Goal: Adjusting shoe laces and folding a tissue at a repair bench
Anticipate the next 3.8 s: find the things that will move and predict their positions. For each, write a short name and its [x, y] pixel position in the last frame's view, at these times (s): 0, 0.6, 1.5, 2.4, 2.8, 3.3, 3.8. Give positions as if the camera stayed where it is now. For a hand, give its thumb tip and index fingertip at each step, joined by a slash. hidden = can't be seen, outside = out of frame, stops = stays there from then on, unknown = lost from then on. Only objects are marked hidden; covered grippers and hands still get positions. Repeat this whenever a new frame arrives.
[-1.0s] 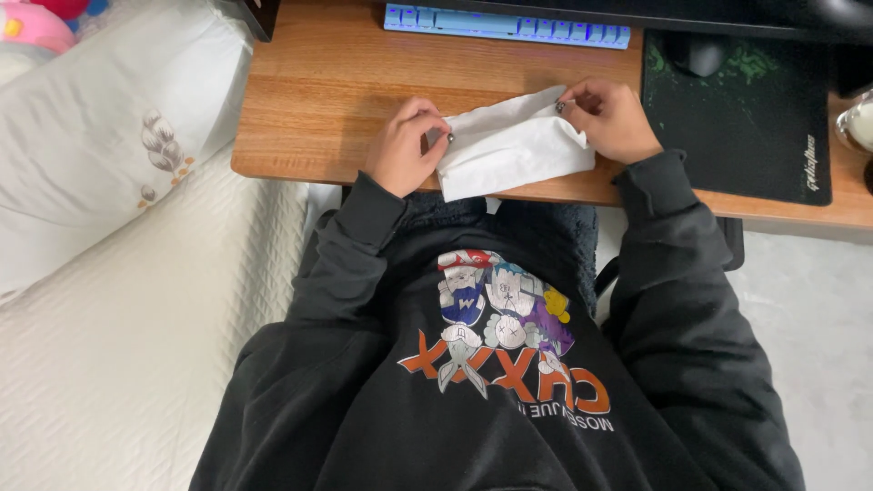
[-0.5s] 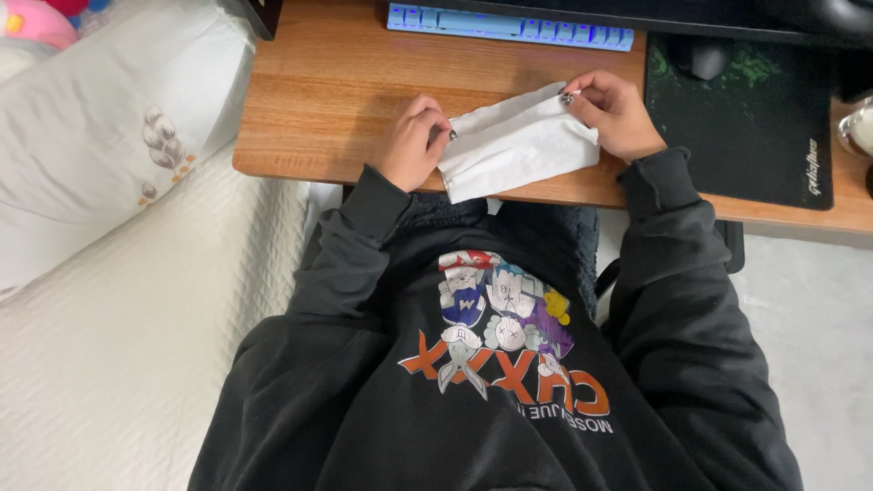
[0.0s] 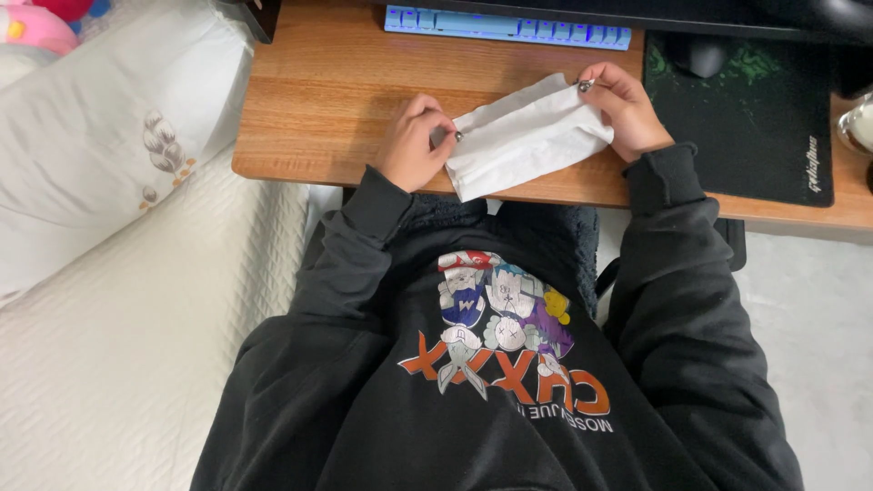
white tissue: [525, 136] [518, 131] [523, 135] [497, 131] [490, 136] [483, 141] [490, 134]
left hand: [452, 133]/[451, 132] [436, 115]/[436, 122] [464, 133]/[495, 119] [453, 156]/[433, 155] [453, 171]/[447, 175] [476, 174]/[443, 184] [477, 149]/[474, 110]
right hand: [581, 91]/[583, 86] [565, 76]/[569, 71] [583, 164]/[604, 98] [538, 93]/[521, 85] [513, 93]/[507, 93] [499, 97]/[496, 95] [510, 125]/[514, 110]

